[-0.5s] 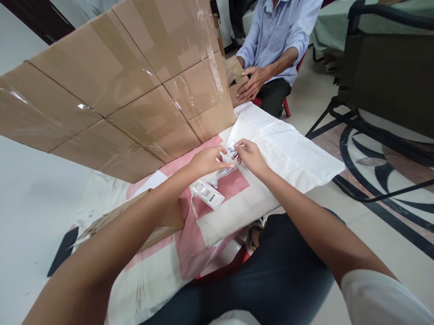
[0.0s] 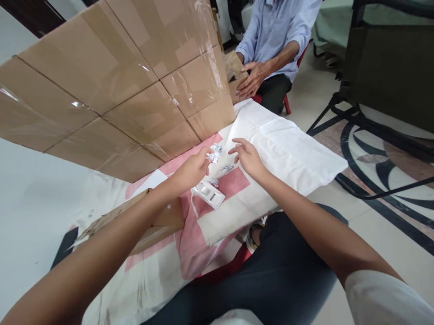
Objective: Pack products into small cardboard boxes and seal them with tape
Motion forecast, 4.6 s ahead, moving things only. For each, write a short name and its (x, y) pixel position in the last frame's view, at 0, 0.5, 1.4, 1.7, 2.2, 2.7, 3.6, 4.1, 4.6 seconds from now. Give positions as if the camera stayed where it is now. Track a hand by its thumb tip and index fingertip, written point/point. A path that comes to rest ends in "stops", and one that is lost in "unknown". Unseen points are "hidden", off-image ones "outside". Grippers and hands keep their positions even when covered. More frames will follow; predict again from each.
crumpled strip of clear tape: (215, 153) (211, 164) (211, 169) (208, 168) (206, 169) (221, 160) (193, 182) (214, 157) (203, 167)
left hand: (210, 160)/(214, 156) (206, 167)/(210, 163) (204, 168)/(205, 174) (201, 165)/(202, 171) (200, 164)/(200, 171) (180, 160)/(182, 167) (174, 188)/(177, 190) (98, 217)/(103, 212) (78, 272)/(84, 269)
right hand: (234, 145)/(228, 144) (216, 167)/(213, 167) (210, 169)/(210, 171) (209, 165)/(210, 168) (202, 163)/(209, 166) (218, 159)/(216, 161) (179, 185)/(188, 191) (219, 158)/(213, 156) (195, 163)/(193, 162)

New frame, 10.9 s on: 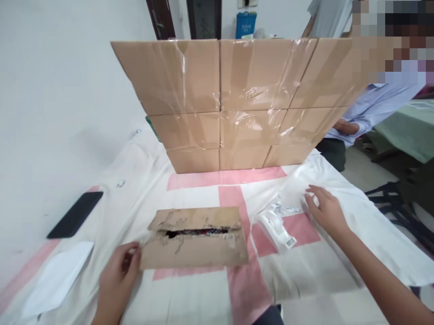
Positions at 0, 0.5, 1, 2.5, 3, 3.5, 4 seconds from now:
left hand: (139, 252)/(138, 248) (141, 253)/(143, 245) (136, 250)/(137, 243) (289, 249)/(277, 218) (286, 249)/(280, 220) (289, 270)/(294, 244) outside
right hand: (307, 196)/(305, 192) (270, 239)/(275, 223) (271, 242)/(272, 229) (287, 250)/(307, 267) (288, 256)/(305, 267) (302, 281)/(320, 298) outside

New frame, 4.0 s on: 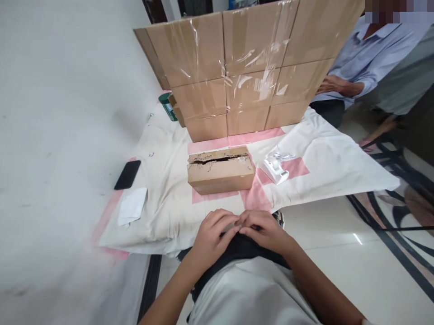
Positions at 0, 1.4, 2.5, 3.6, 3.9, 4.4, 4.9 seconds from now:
small cardboard box with torn seam: (220, 170) (225, 171) (225, 168) (222, 167) (223, 167) (291, 140) (338, 125)
left hand: (236, 226)/(240, 222) (232, 161)/(228, 158) (229, 154)/(229, 154) (230, 164)/(231, 165) (230, 172)/(226, 169) (229, 186)/(230, 188) (230, 184)/(233, 185)
right hand: (240, 230)/(247, 236) (235, 178)/(241, 151) (234, 177)/(241, 154) (235, 179)/(244, 155) (239, 188)/(249, 153) (301, 170)/(340, 148) (331, 136)/(375, 126)

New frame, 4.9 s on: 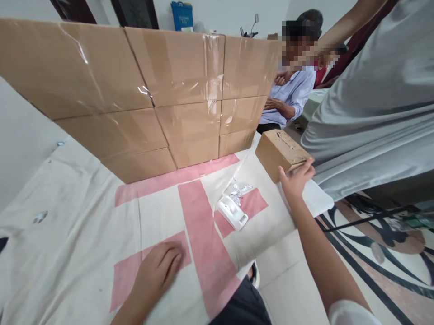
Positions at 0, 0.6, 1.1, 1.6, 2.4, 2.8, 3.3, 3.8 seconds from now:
small cardboard box with torn seam: (281, 155) (260, 130) stops
green canister: (79, 136) (79, 136) (79, 136) (79, 136) (72, 135) (10, 188) outside outside
small cardboard box with wide flaps: hidden hidden (94, 134) (94, 134) (95, 130) (17, 162) hidden (183, 248)
left hand: (175, 255)/(181, 254) (179, 250)/(186, 249) (112, 193)/(115, 200) (97, 177)/(104, 180) (81, 177)/(88, 177) (40, 187)/outside outside outside
right hand: (278, 165)/(308, 156) (253, 154)/(255, 150) (181, 174)/(184, 177) (41, 140)/(53, 121) (45, 132)/(69, 118) outside unknown

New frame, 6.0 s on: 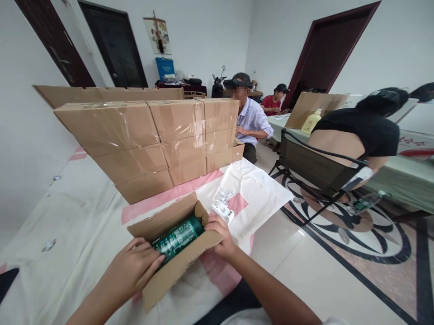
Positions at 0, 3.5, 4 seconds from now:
green canister: (176, 240) (186, 224) hidden
small cardboard box with wide flaps: (173, 248) (183, 227) (185, 219)
left hand: (161, 257)/(154, 269) (164, 226)/(166, 218) unknown
right hand: (208, 241)/(204, 232) (208, 227)/(195, 211) (202, 208)/(199, 192)

